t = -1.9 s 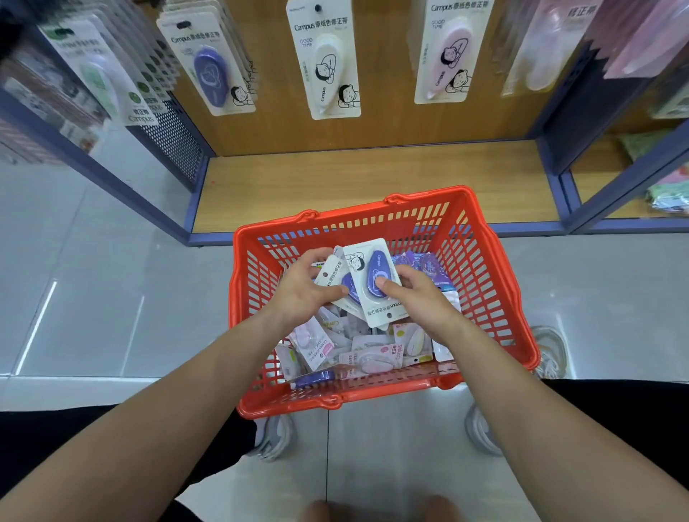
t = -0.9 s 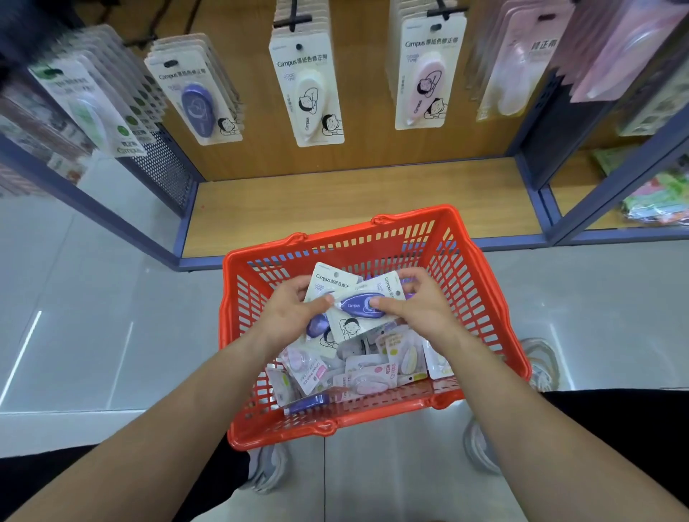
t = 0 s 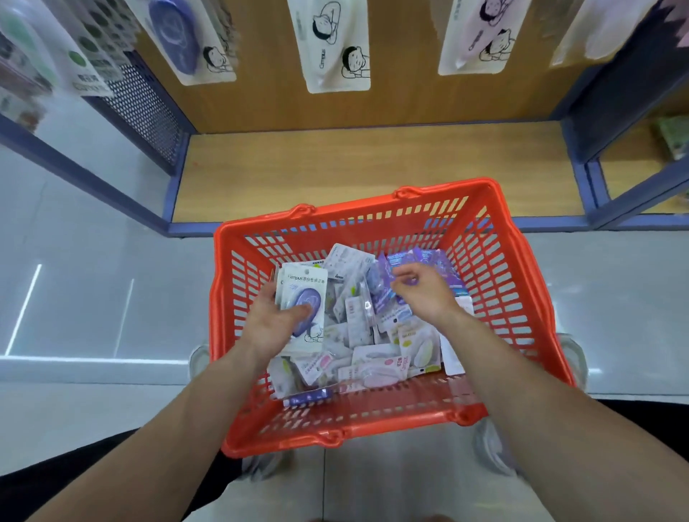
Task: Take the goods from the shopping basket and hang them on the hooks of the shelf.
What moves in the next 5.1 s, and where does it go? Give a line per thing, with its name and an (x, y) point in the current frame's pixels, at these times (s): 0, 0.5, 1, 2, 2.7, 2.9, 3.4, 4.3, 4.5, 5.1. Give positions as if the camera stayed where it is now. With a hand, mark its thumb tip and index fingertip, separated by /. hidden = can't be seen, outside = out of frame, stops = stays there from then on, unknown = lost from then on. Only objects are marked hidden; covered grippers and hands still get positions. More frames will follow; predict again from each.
blue correction tape on white card: (305, 308) (287, 298) (292, 291) (344, 271) (423, 84) (559, 31) (550, 2) (518, 0) (462, 30) (267, 81)
blue correction tape on white card: hidden hidden hidden (307, 219) (398, 93) (424, 58) hidden hidden hidden (223, 147)
pink and yellow correction tape pack: (350, 264) (334, 264) (357, 279) (425, 270) (595, 58) (661, 34) (658, 24) outside stops
left hand: (309, 308)/(300, 289) (291, 304)/(284, 288) (299, 298)/(288, 279) (369, 277)/(333, 203) (423, 107)/(376, 57) (515, 74)/(475, 15) (512, 48)/outside (485, 45)/(445, 1) (444, 66)/(398, 22) (215, 145)/(197, 96)
right hand: (392, 282)/(391, 274) (332, 263)/(337, 254) (373, 287)/(376, 263) (429, 151)/(460, 146) (597, 76)/(604, 32) (664, 46)/(677, 17) (664, 37)/(677, 6) (596, 40)/(628, 31) (524, 43)/(494, 80) (311, 91)/(317, 85)

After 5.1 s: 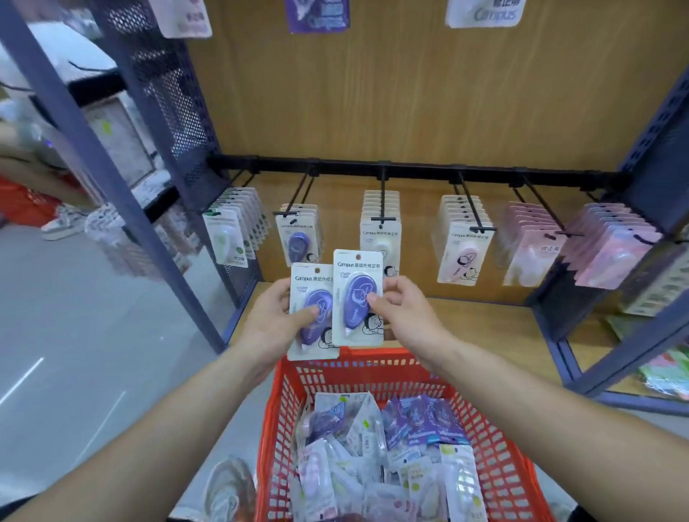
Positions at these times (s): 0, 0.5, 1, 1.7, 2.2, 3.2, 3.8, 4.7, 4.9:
blue correction tape on white card: (357, 298) (284, 258) (282, 250) (297, 240) (297, 240) hidden hidden hidden hidden
blue correction tape on white card: (313, 311) (246, 295) (247, 279) (277, 256) (281, 247) (290, 249) stops
purple correction tape pack: (328, 420) (328, 420) (328, 420) (328, 420) (328, 420) (328, 420) (340, 417) (390, 416) (382, 429)
purple correction tape pack: hidden hidden hidden (386, 411) (386, 411) (386, 411) (386, 411) (411, 410) (407, 402)
left hand: (317, 313)/(314, 290) (244, 295)/(237, 280) (242, 274)/(233, 260) (272, 251)/(271, 234) (275, 239)/(277, 227) (340, 439)/(326, 412) (344, 435)/(338, 415) (403, 424)/(387, 396) (391, 409)/(369, 402)
right hand: (369, 295)/(372, 292) (296, 257)/(301, 250) (293, 247)/(299, 247) (356, 295)/(365, 285) (349, 300)/(358, 294) (391, 425)/(398, 418) (415, 424)/(417, 418) (420, 422)/(421, 422) (423, 424)/(424, 421)

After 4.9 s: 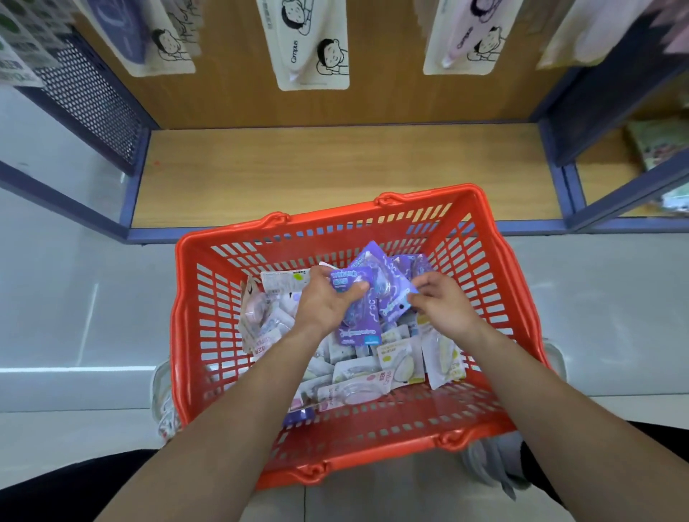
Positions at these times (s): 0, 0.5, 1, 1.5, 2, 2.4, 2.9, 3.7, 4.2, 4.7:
purple correction tape pack: (356, 307) (339, 281) (344, 271) (348, 325) (310, 289) (313, 290) hidden hidden hidden hidden
purple correction tape pack: (388, 280) (368, 300) (375, 293) (372, 298) (330, 291) (333, 291) (336, 291) (289, 287) hidden (310, 177)
bunch of purple correction tape packs: (411, 267) (411, 267) (411, 267) (404, 276) (398, 284) (392, 283) (387, 282) (411, 297) (493, 280) (472, 113)
left hand: (367, 282)/(337, 277) (354, 285)/(341, 286) (358, 268)/(334, 255) (367, 316)/(355, 286) (334, 303)/(318, 287) (339, 302)/(324, 287) (342, 306)/(328, 290) (298, 313)/(300, 242) (327, 416)/(294, 222) (338, 214)/(305, 152)
right hand: (408, 295)/(409, 292) (405, 304)/(388, 298) (376, 304)/(390, 280) (373, 286)/(389, 254) (404, 283)/(421, 264) (392, 299)/(413, 276) (384, 284)/(407, 274) (397, 300)/(386, 255) (456, 300)/(469, 179) (454, 133)/(482, 44)

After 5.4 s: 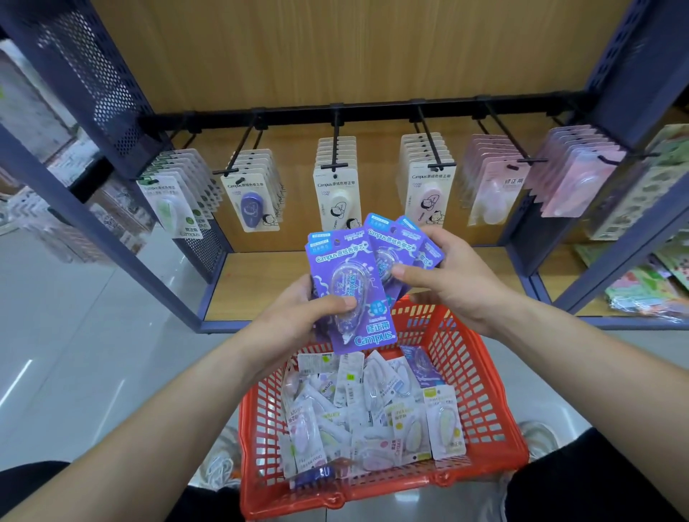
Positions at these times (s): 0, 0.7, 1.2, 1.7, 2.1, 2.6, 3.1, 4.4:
purple correction tape pack: (318, 274) (324, 271) (295, 263) (294, 249) (293, 236) (291, 217) (114, 34) outside
purple correction tape pack: (354, 291) (357, 292) (329, 276) (342, 278) (350, 262) (336, 232) (229, 59) outside
bunch of purple correction tape packs: (398, 256) (409, 266) (414, 254) (398, 265) (404, 255) (415, 224) (355, 64) hidden
left hand: (354, 306)/(350, 286) (358, 309)/(349, 283) (333, 284)/(327, 267) (352, 281)/(335, 266) (363, 266)/(343, 248) (354, 244)/(326, 218) (241, 85)/(208, 43) outside
right hand: (390, 271)/(399, 247) (385, 270)/(407, 250) (407, 249)/(413, 231) (390, 255)/(390, 242) (399, 227)/(400, 228) (405, 228)/(417, 220) (357, 83)/(368, 60) outside

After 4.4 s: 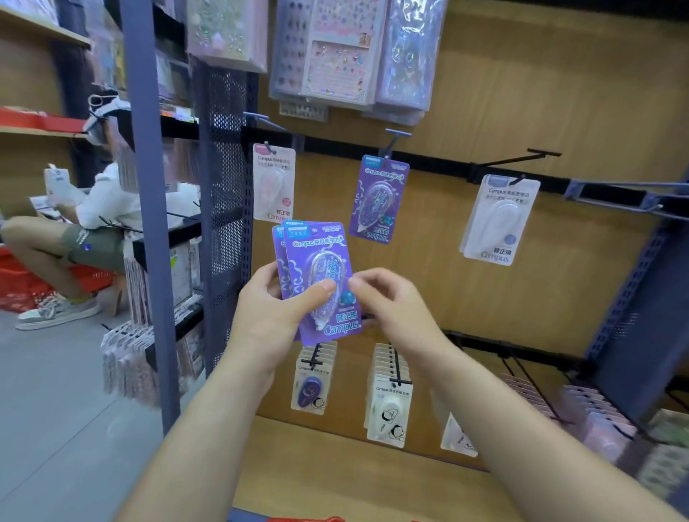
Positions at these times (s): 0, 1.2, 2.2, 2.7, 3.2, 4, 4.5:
purple correction tape pack: (282, 269) hidden (345, 274) (366, 194) (371, 196) (399, 209) (399, 209)
purple correction tape pack: (321, 282) (304, 276) (433, 284) (462, 285) (472, 286) (403, 243) (375, 192)
left hand: (333, 286)/(312, 267) (313, 278)/(295, 259) (344, 284)/(336, 266) (362, 194)/(350, 177) (368, 193)/(355, 179) (397, 242)/(392, 226) (366, 183)/(373, 179)
right hand: (345, 281)/(345, 287) (388, 197)/(401, 207) (436, 303)/(436, 302) (466, 295)/(465, 296) (477, 294)/(474, 297) (456, 299)/(464, 290) (457, 309)/(464, 301)

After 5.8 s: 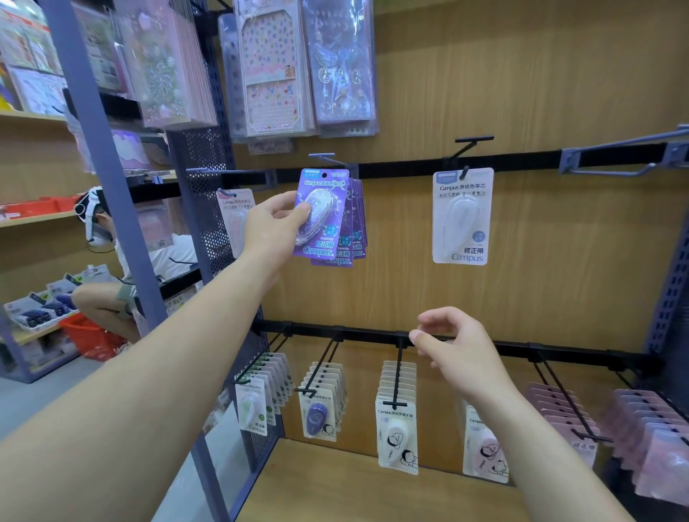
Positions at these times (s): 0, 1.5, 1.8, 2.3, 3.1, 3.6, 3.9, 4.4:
left hand: (305, 204)/(309, 195) outside outside outside outside outside outside outside
right hand: (410, 330)/(415, 319) outside outside outside outside outside outside outside

